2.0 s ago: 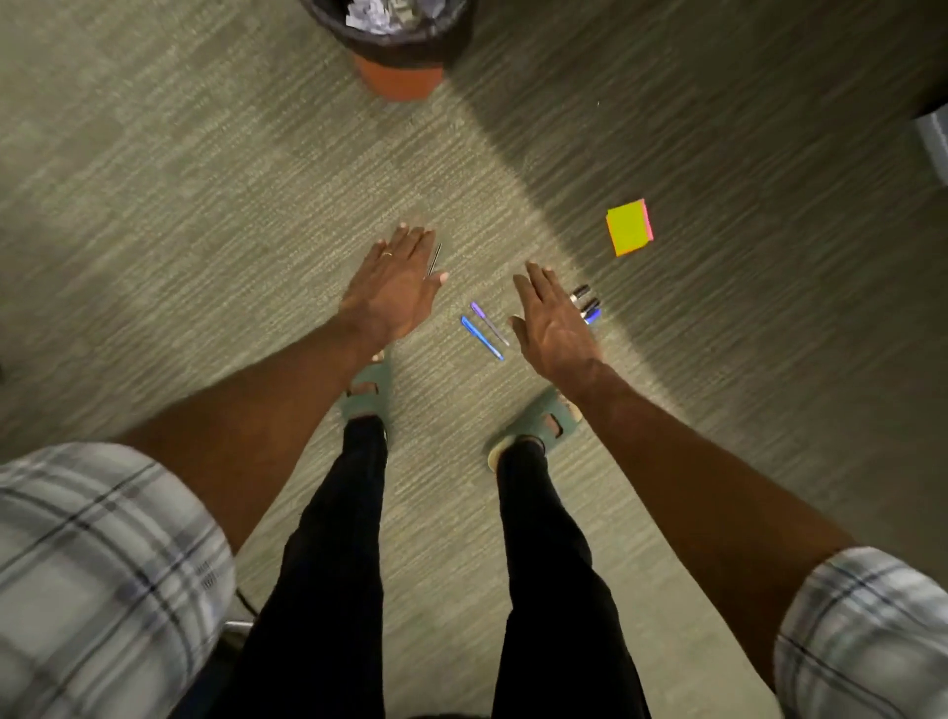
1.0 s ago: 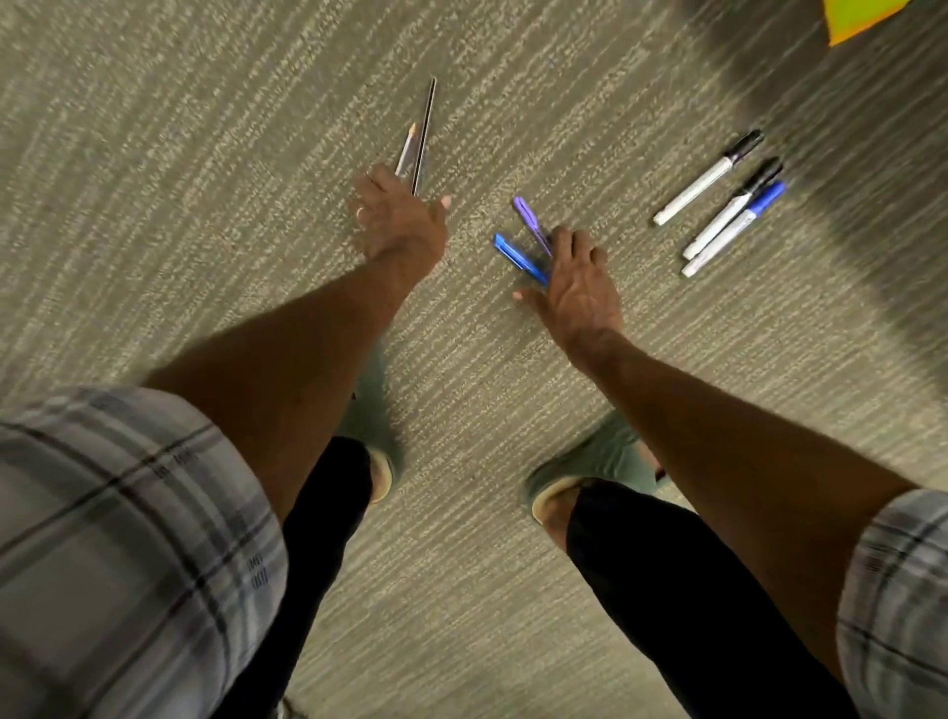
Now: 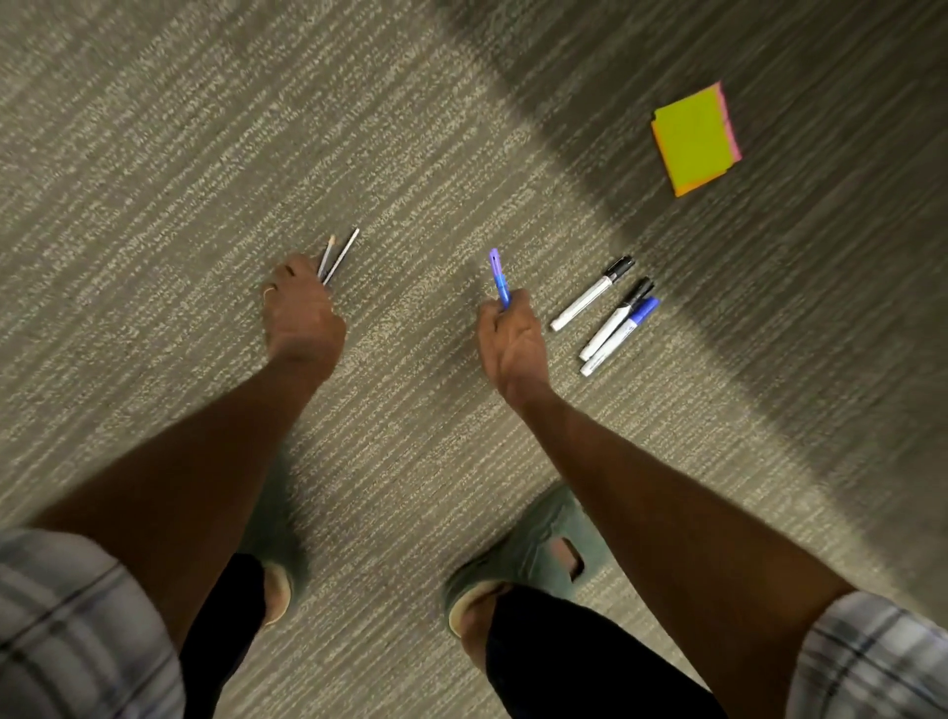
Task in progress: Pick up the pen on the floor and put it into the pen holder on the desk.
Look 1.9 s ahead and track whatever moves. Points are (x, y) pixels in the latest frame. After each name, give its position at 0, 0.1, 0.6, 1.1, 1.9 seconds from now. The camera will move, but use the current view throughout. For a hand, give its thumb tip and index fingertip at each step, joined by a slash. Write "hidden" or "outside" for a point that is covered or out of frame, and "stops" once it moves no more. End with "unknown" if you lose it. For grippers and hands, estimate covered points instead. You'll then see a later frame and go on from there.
two dark pencils: (323, 276) (329, 283) (340, 273) (584, 51) hidden
blue and purple pens: (504, 295) (516, 290) (556, 289) hidden hidden
left hand: (317, 318)/(301, 268) (320, 319)/(305, 271) (323, 298)/(332, 277) (515, 125)/(534, 126) unknown
right hand: (488, 302)/(492, 309) (501, 296)/(503, 302) (545, 288)/(550, 286) outside unknown

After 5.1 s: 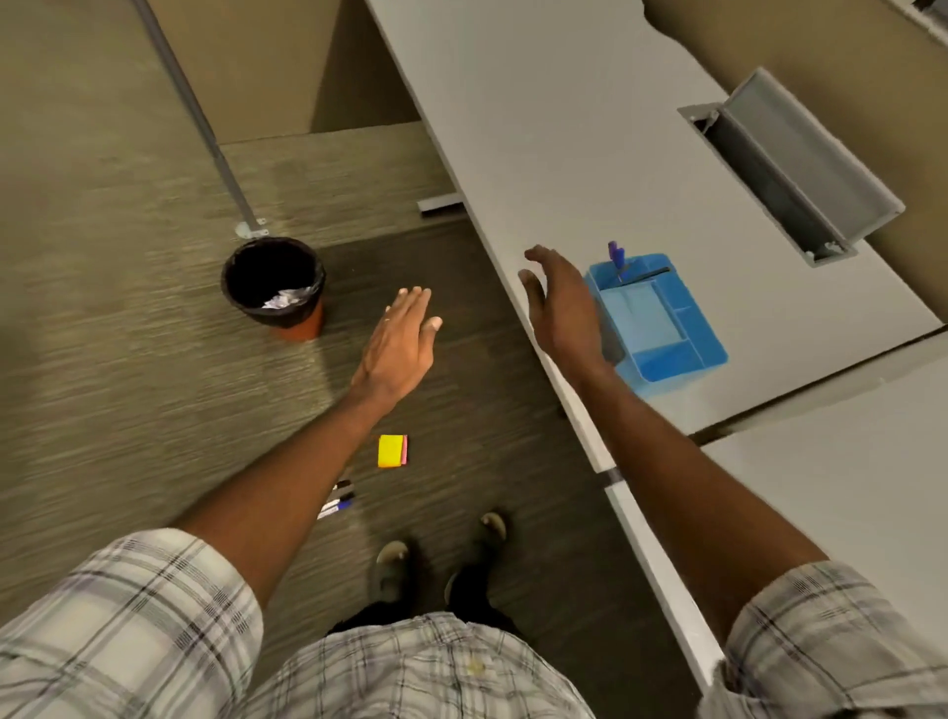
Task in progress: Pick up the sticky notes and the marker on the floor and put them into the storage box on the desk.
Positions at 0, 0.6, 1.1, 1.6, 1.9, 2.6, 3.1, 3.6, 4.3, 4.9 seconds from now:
three white markers with black and blue caps: (332, 503) (332, 503) (332, 503) (332, 503) (332, 503) (332, 503) (330, 501) (310, 484) (263, 389) (329, 291)
stack of colorful sticky notes: (393, 451) (393, 451) (393, 451) (393, 451) (393, 451) (392, 449) (397, 448) (383, 444) (361, 369) (468, 301)
left hand: (432, 322)/(423, 293) (226, 434)/(212, 401) (209, 516)/(187, 482) (250, 491)/(231, 460) (304, 501)/(288, 471) (341, 517)/(325, 477) (321, 510)/(321, 501) (312, 486)/(308, 486) (270, 396)/(274, 401) (338, 296)/(342, 291)
right hand: (528, 270)/(530, 255) (370, 400)/(373, 373) (345, 448)/(346, 413) (350, 453)/(354, 435) (375, 459)/(379, 446) (384, 456)/(400, 437) (381, 459)/(413, 441) (376, 454)/(384, 447) (349, 380)/(357, 367) (447, 314)/(466, 287)

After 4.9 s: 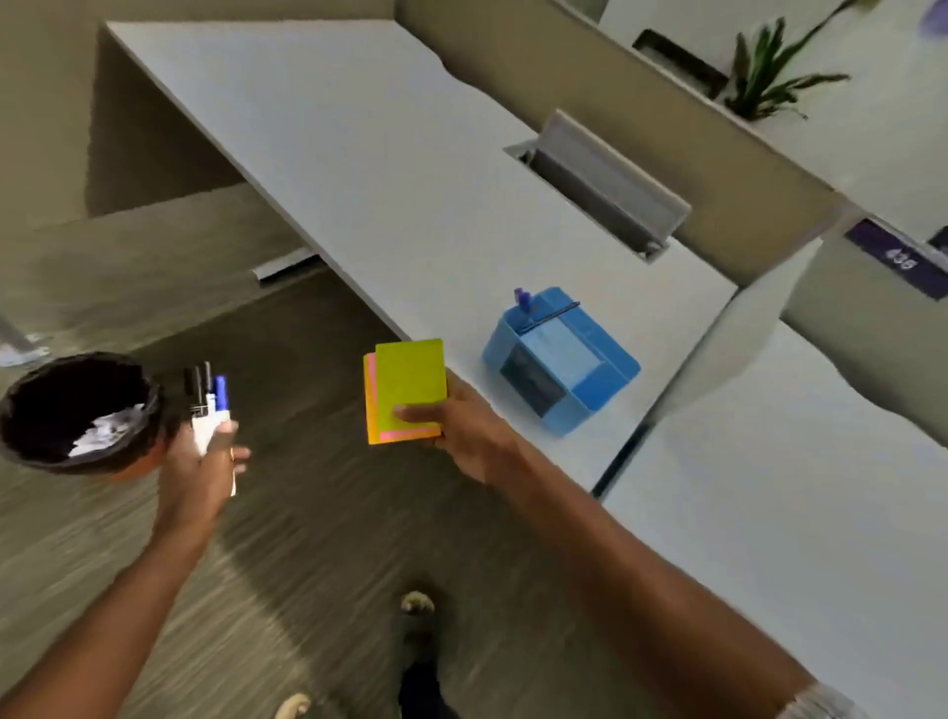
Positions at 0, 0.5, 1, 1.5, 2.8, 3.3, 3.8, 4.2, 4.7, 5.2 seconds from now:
three white markers with black and blue caps: (210, 424) (405, 304) (509, 265) (541, 255) (577, 211) (590, 219) (598, 240) (608, 253) (597, 282) (581, 296)
stack of colorful sticky notes: (406, 390) (623, 352) (591, 389) (600, 389) (602, 374) (596, 378) stops
left hand: (225, 426)/(226, 417) (417, 304)/(419, 297) (519, 265)/(520, 259) (551, 262)/(546, 252) (585, 219)/(581, 211) (596, 224)/(597, 222) (602, 251)/(603, 248) (609, 273)/(612, 270) (595, 305)/(580, 306) (576, 299)/(570, 299)
right hand: (395, 415)/(401, 376) (640, 364)/(633, 342) (611, 382)/(598, 375) (605, 380)/(610, 376) (619, 390)/(599, 344) (626, 358)/(605, 350) (631, 347)/(611, 325) (626, 248)/(642, 228) (608, 279)/(615, 268) (596, 297)/(600, 283)

